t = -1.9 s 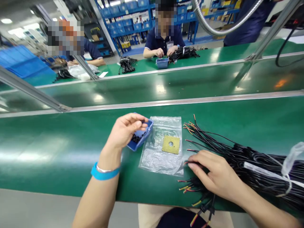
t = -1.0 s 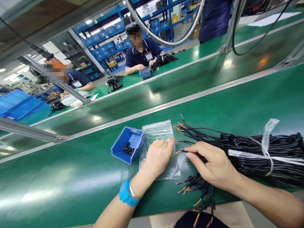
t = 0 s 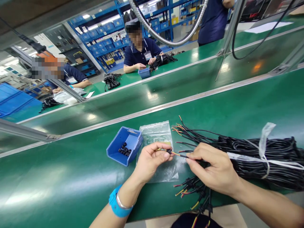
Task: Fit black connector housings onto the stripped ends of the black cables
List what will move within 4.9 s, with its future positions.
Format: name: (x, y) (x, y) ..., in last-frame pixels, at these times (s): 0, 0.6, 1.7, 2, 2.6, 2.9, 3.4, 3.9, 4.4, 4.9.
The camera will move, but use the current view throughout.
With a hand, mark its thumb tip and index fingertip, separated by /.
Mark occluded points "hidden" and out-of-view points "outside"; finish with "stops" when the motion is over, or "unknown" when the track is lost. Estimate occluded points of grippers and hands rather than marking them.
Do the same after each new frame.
small black connector housing: (169, 151) (176, 160) (179, 163) (181, 163) (181, 161) (182, 163) (181, 161) (182, 165) hidden hidden
black cable with stripped ends: (187, 157) (184, 160) (182, 163) (184, 163) (184, 161) (185, 164) (185, 161) (186, 164) hidden hidden
left hand: (172, 155)/(170, 149) (180, 162)/(178, 160) (181, 164)/(182, 164) (183, 166)/(183, 164) (184, 165)/(183, 162) (187, 167)/(186, 165) (183, 167)/(180, 161) (185, 169)/(184, 167) (194, 212)/(197, 193) (200, 214)/(201, 192)
right hand: (191, 157)/(188, 161) (188, 161)/(184, 165) (186, 162)/(185, 171) (187, 162)/(187, 170) (187, 160)/(188, 168) (187, 161)/(188, 170) (187, 161)/(183, 164) (188, 162)/(186, 168) (200, 159)/(196, 160) (191, 154)/(190, 153)

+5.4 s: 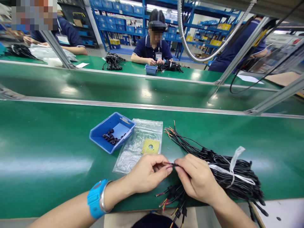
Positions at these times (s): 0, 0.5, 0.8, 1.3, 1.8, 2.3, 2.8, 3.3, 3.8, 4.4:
small black connector housing: hidden hidden hidden hidden (149, 138) (157, 145) (168, 153) stops
black cable with stripped ends: (176, 165) (182, 162) (176, 160) (178, 161) (181, 157) (185, 158) (187, 163) (186, 164) (187, 161) (187, 161)
left hand: (172, 169)/(170, 172) (167, 167)/(163, 174) (109, 130)/(114, 131) (113, 131)/(118, 130) (148, 141)/(149, 137) (154, 148)/(162, 142) (170, 156)/(167, 150) (169, 155)/(168, 150) (168, 156)/(170, 153) (169, 158)/(168, 152)
right hand: (179, 168)/(175, 167) (181, 163)/(178, 165) (178, 165)/(176, 163) (179, 164)/(176, 163) (185, 160)/(181, 158) (189, 161)/(186, 160) (191, 162)/(185, 164) (191, 162)/(184, 166) (192, 161)/(186, 164) (191, 160)/(187, 163)

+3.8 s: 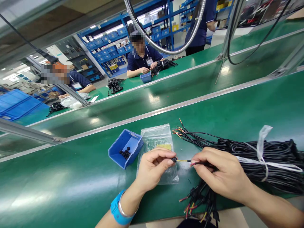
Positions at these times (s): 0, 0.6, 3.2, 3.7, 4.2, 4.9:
small black connector housing: (174, 160) (174, 159) hidden hidden (185, 164) (185, 163)

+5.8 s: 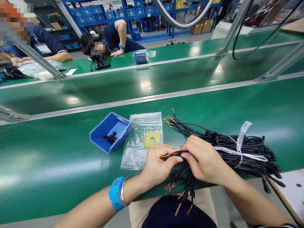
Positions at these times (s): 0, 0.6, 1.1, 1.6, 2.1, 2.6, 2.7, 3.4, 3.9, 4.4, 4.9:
small black connector housing: hidden hidden hidden hidden hidden (122, 122) (135, 129) (159, 138) (159, 141) (161, 144) (168, 151)
black cable with stripped ends: hidden hidden hidden (179, 154) (174, 153) (176, 153) (176, 154) (180, 147) (181, 150) (180, 150) (178, 151)
left hand: (183, 157)/(183, 158) (175, 158)/(175, 151) (171, 166)/(180, 173) (186, 216)/(206, 208) (112, 132)/(120, 128) (121, 125)/(125, 120) (134, 131)/(136, 126) (156, 140)/(162, 135) (161, 144)/(160, 137) (162, 148)/(161, 140) (172, 157)/(171, 148)
right hand: (185, 151)/(184, 157) (185, 150)/(184, 156) (186, 151)/(186, 155) (184, 155)/(185, 160) (176, 154)/(176, 155) (177, 156)/(177, 156) (177, 155)/(177, 156) (184, 150)/(181, 149) (186, 151)/(184, 152) (186, 151)/(183, 152) (183, 153)/(180, 155)

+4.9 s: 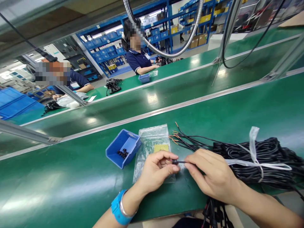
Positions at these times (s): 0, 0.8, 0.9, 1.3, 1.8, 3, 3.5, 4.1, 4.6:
small black connector housing: (175, 162) (181, 167) (181, 167) (183, 168) (181, 164) (183, 165) (184, 167) stops
black cable with stripped ends: (184, 162) (186, 167) (186, 167) (187, 168) (186, 164) (187, 166) (188, 166) stops
left hand: (179, 169)/(177, 159) (187, 171)/(184, 167) (187, 172)/(184, 167) (190, 170)/(189, 167) (187, 169)/(182, 165) (189, 169)/(187, 165) (188, 168)/(190, 168) (183, 169)/(184, 166) (190, 171)/(186, 169)
right hand: (190, 163)/(186, 166) (190, 167)/(190, 174) (190, 167)/(190, 176) (191, 169)/(191, 179) (190, 164)/(187, 170) (191, 165)/(189, 173) (190, 164)/(189, 173) (191, 164)/(191, 172) (191, 165)/(192, 174)

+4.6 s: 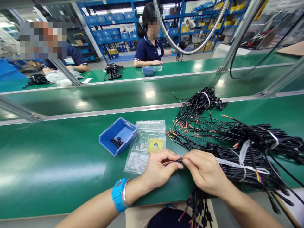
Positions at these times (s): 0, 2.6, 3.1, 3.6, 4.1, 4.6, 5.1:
tied bundle of black cables: (199, 103) (203, 99) (300, 96) (289, 134) outside stops
black cable bundle with long white tie: (240, 166) (240, 166) (240, 166) (240, 166) (239, 169) (239, 172) (234, 163)
right hand: (186, 160)/(185, 167) (206, 110)/(193, 90) (263, 107)/(282, 89) (249, 131)/(249, 121) (191, 156)/(191, 140) (195, 162)/(192, 149) (188, 162)/(185, 161)

